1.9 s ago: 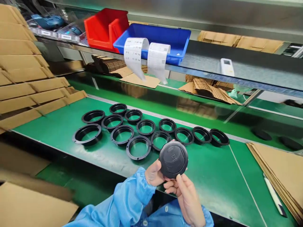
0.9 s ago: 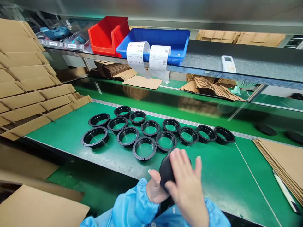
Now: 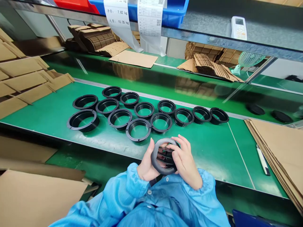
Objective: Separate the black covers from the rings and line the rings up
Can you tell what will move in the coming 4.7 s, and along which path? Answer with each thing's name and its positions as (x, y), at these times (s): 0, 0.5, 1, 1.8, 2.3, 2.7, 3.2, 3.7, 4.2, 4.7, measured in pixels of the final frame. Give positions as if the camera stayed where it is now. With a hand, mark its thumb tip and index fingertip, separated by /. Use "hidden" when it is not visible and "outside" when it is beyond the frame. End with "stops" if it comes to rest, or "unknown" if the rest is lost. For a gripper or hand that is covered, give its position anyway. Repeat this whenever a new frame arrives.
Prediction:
round black vent cover: (166, 156) (165, 155) (165, 153) (169, 147) (183, 113) (183, 130) (185, 135) (182, 155) (163, 162) (167, 161)
black plastic ring: (184, 117) (184, 117) (184, 117) (184, 117) (182, 115) (182, 132) (185, 139) (181, 158) (163, 168) (167, 165)
left hand: (153, 140)/(169, 146) (153, 138)/(171, 141) (153, 137)/(170, 141) (164, 134)/(173, 137) (168, 133)/(176, 138) (171, 139)/(173, 142) (172, 143)/(173, 145) (173, 140)/(178, 141) (154, 154)/(158, 143) (149, 148)/(161, 141)
right hand: (174, 152)/(167, 148) (187, 149)/(176, 148) (183, 151)/(174, 145) (164, 164)/(172, 138) (176, 121)/(185, 105) (175, 135)/(184, 120) (187, 128)/(190, 122) (189, 148)/(188, 140) (181, 147)/(169, 142) (184, 149)/(174, 141)

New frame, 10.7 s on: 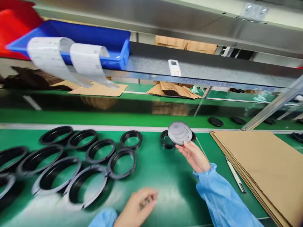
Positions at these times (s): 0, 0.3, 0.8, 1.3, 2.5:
round black vent cover: (180, 133) (135, 192) (113, 217) outside (121, 219)
left hand: (157, 200)/(158, 190) (113, 194)/(140, 183) (82, 208)/(112, 192) (100, 212)/(128, 209) (109, 197)/(132, 194)
right hand: (183, 142)/(183, 141) (136, 220)/(135, 210) (134, 225)/(136, 223) (139, 225)/(129, 212) outside/(122, 215)

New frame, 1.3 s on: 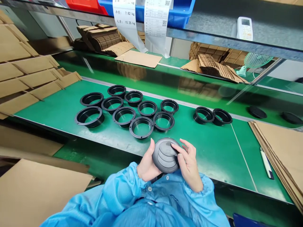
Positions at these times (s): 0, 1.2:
round black vent cover: (167, 155) (166, 148)
right hand: (179, 154)/(172, 147) (165, 170)/(169, 146)

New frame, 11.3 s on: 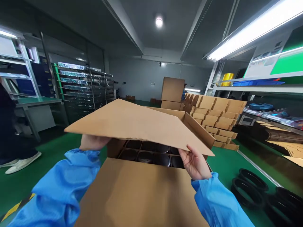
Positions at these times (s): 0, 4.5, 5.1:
flat cardboard sheet: (140, 124) (159, 132) (159, 132)
cardboard divider grid: (217, 104) (175, 98) (163, 113)
right hand: (188, 147)/(186, 139) (213, 118)/(205, 121) (187, 123)/(188, 129)

